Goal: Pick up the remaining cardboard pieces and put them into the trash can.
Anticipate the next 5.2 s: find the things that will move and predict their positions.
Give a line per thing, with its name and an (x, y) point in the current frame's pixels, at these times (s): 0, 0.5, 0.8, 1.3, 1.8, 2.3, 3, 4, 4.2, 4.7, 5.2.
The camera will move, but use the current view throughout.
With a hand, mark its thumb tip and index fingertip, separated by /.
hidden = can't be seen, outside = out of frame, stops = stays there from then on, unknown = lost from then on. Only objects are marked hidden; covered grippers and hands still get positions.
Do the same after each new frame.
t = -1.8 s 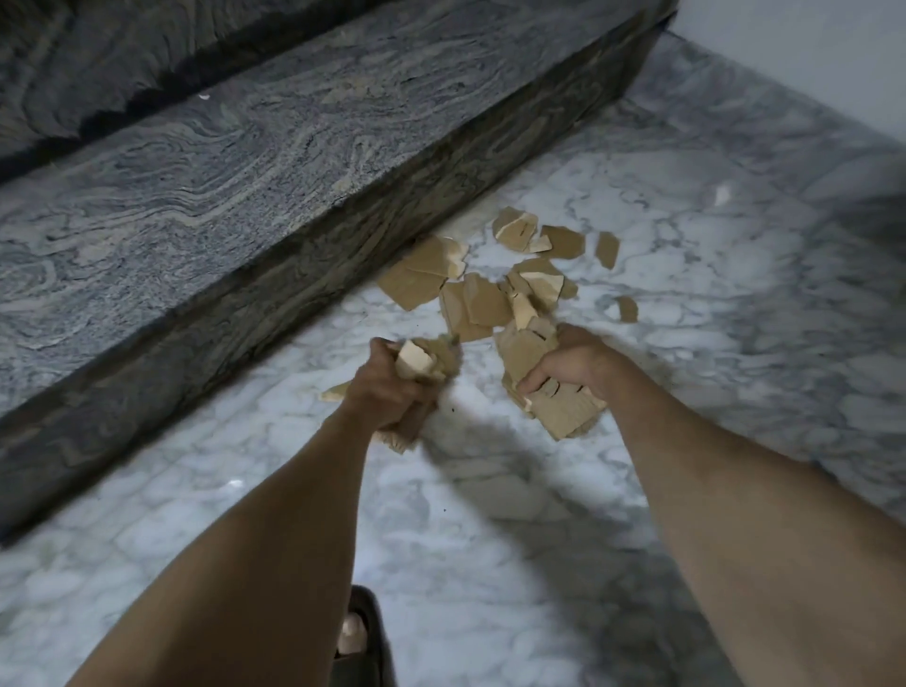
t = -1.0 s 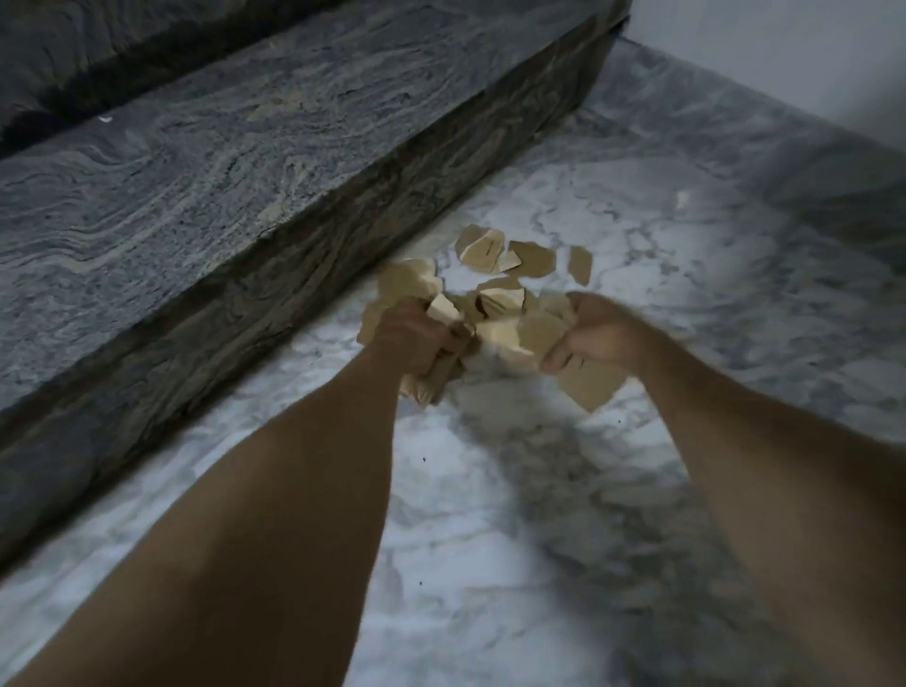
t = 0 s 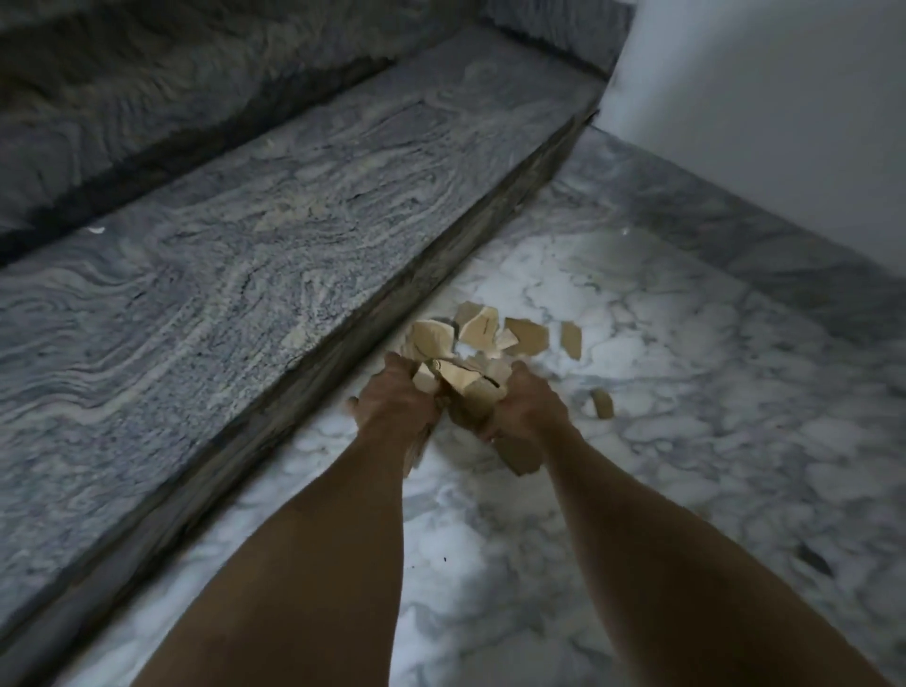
bunch of torn cardboard pieces: (426, 375) (411, 400) (411, 399) (408, 396) (404, 407) (536, 388) (474, 376) (449, 397) (467, 421) (437, 453) outside
bunch of torn cardboard pieces: (491, 404) (504, 352) (502, 351) (525, 356) (465, 361) (574, 343) (648, 331) (598, 395) (614, 412) (614, 489) (311, 579)
left hand: (447, 397)/(410, 366) (418, 416)/(424, 375) (420, 420)/(428, 401) (422, 421)/(430, 399) (430, 416)/(428, 395) (546, 420)/(527, 372) (507, 405)/(492, 377) (467, 406)/(443, 389) (501, 445)/(456, 398) (454, 490)/(459, 453) outside/(194, 665)
right hand: (466, 414)/(498, 374) (485, 381)/(515, 326) (499, 385)/(519, 334) (509, 381)/(515, 351) (482, 394)/(487, 335) (571, 344)/(581, 344) (616, 350)/(628, 335) (602, 403)/(617, 385) (614, 423)/(629, 408) (581, 527)/(600, 475) (335, 617)/(316, 547)

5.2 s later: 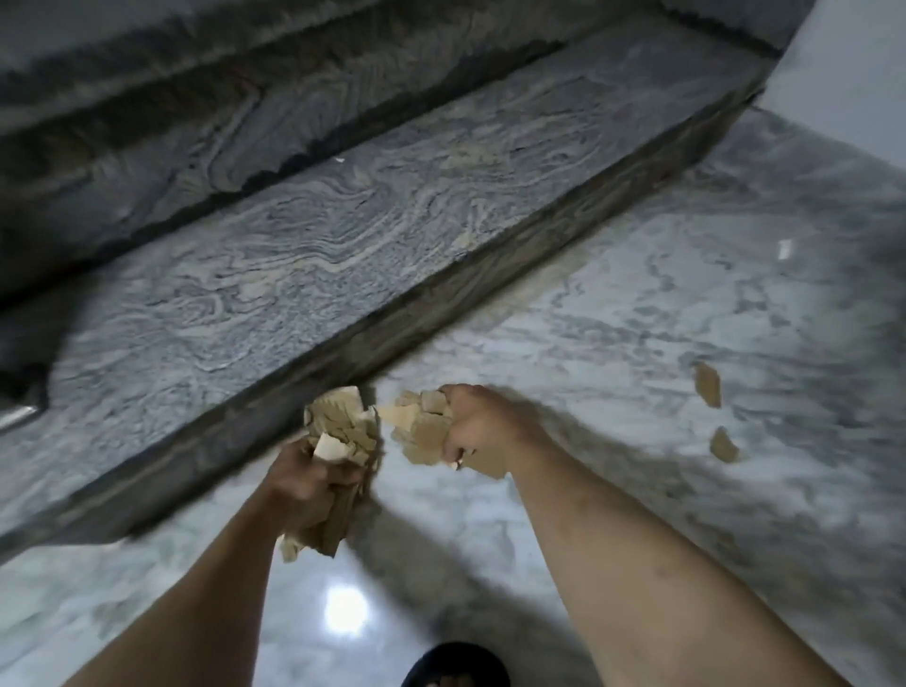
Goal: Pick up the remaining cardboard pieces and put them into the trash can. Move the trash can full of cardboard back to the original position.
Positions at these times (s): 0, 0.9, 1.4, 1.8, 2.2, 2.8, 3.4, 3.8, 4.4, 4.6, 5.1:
bunch of torn cardboard pieces: (335, 465) (670, 360) (714, 382) (709, 383) (788, 402) hidden hidden hidden hidden hidden hidden
bunch of torn cardboard pieces: (436, 431) (734, 446) (715, 452) (722, 457) (890, 501) hidden hidden hidden hidden hidden hidden
left hand: (359, 479)/(356, 456) (677, 386)/(682, 359) (720, 391)/(723, 378) (715, 411)/(726, 392) (804, 431)/(805, 408) unknown
right hand: (449, 459)/(441, 412) (699, 452)/(730, 443) (720, 441)/(738, 446) (707, 453)/(724, 453) (848, 489)/(892, 502) unknown

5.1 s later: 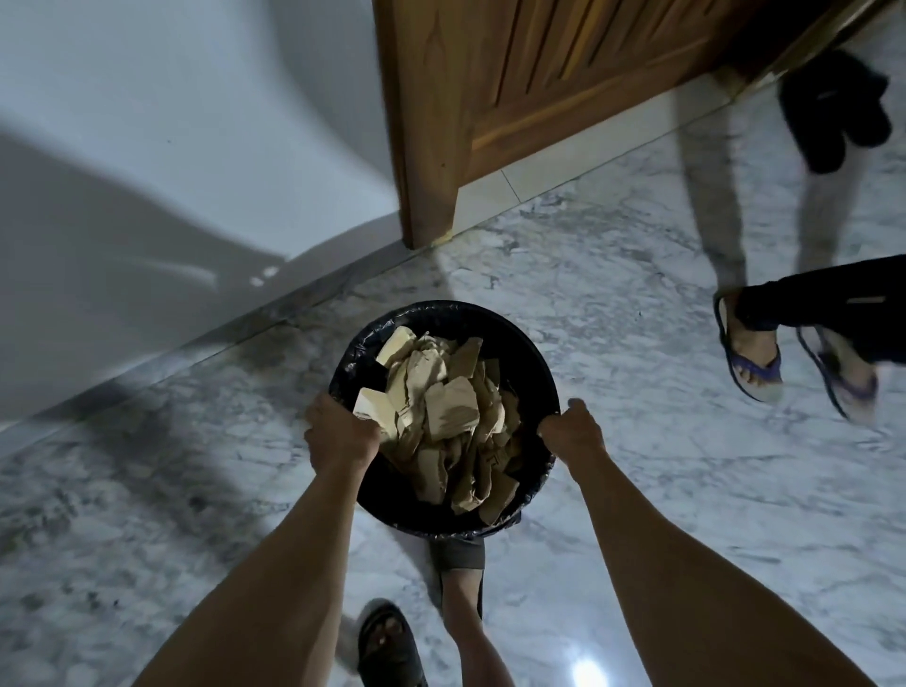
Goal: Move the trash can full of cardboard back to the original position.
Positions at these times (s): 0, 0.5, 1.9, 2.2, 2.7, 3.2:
pink trash can with black liner: (444, 418) (469, 440) outside outside outside outside
left hand: (370, 426)/(331, 404) (345, 437)/(352, 430) unknown
right hand: (544, 426)/(567, 407) (602, 489)/(604, 478) unknown

